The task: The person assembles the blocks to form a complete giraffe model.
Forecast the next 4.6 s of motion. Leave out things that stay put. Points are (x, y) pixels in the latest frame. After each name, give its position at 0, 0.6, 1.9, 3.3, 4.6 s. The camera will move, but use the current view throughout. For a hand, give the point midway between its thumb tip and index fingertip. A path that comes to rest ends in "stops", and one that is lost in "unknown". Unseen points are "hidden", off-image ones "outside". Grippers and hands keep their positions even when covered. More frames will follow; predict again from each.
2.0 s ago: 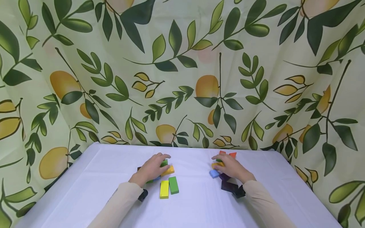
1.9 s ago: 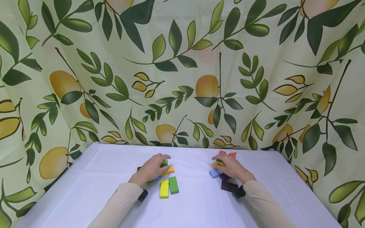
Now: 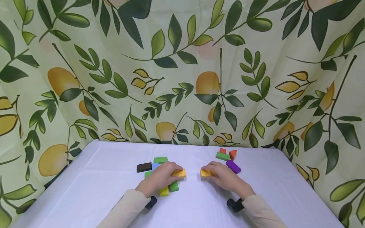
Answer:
orange rectangular block: (180, 173) (186, 181) (191, 193) stops
orange rectangular block: (207, 172) (205, 180) (205, 192) stops
left hand: (183, 177) (189, 185) (193, 197) (188, 190) (176, 191)
right hand: (207, 176) (204, 184) (203, 197) (205, 192) (228, 188)

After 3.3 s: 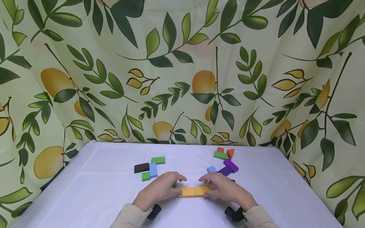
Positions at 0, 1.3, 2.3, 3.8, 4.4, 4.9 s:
green rectangular block: (174, 185) (170, 185) (166, 193) (174, 203) (177, 202) (183, 200)
dark brown rectangular block: hidden (226, 183) (225, 190) (217, 202) (213, 202) (209, 201)
left hand: (186, 189) (174, 191) (169, 199) (174, 209) (174, 208) (179, 206)
right hand: (202, 192) (225, 187) (224, 194) (221, 206) (220, 205) (215, 205)

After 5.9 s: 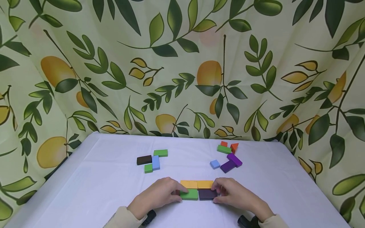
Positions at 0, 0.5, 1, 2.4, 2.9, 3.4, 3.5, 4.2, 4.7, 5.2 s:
yellow rectangular block: hidden hidden hidden (153, 197) (153, 197) (153, 197) (154, 192) (154, 195) (160, 197) (172, 209)
left hand: (186, 200) (186, 194) (185, 193) (171, 193) (169, 188) (160, 190) (160, 194) (157, 200) (162, 203) (174, 216)
right hand: (214, 199) (212, 192) (212, 193) (218, 186) (225, 177) (227, 170) (227, 171) (223, 174) (210, 192) (210, 192)

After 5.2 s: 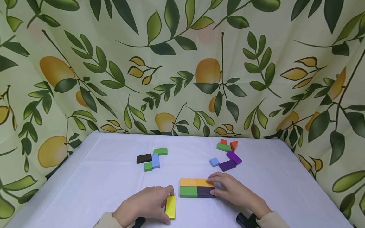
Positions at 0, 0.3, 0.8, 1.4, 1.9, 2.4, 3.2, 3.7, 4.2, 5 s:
yellow rectangular block: (171, 207) (171, 208) (179, 208) (183, 207) stops
dark purple rectangular block: (228, 165) (228, 165) (228, 165) (228, 165) (228, 165) (226, 166) (229, 176) (230, 177) (226, 184) (227, 207)
left hand: (173, 214) (172, 213) (179, 215) (184, 207) (185, 200) stops
right hand: (209, 190) (209, 190) (209, 190) (209, 190) (214, 182) (228, 176) (229, 180) (229, 181) (225, 187) (228, 208)

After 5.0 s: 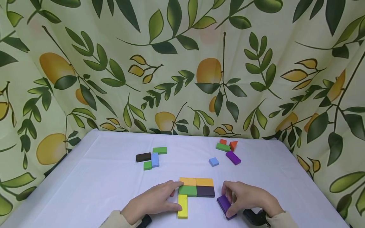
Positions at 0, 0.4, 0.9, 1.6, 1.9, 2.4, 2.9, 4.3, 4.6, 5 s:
dark purple rectangular block: (226, 206) (222, 208) (215, 207) (212, 207) stops
light blue square block: (214, 161) (214, 161) (214, 161) (214, 161) (214, 161) (214, 161) (214, 161) (217, 168) (221, 179) (222, 190)
right hand: (227, 207) (225, 210) (216, 203) (212, 203) (212, 203) (213, 200) (216, 180) (218, 172) (220, 182) (221, 192)

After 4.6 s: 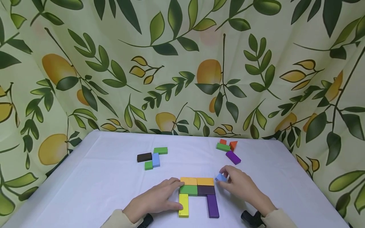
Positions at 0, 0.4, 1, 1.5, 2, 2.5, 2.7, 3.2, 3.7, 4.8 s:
light blue square block: (221, 179) (222, 189) (223, 197) (221, 209) (220, 222) (217, 224) stops
right hand: (221, 181) (221, 191) (221, 201) (220, 213) (217, 224) outside outside (218, 227) (216, 222) (213, 206)

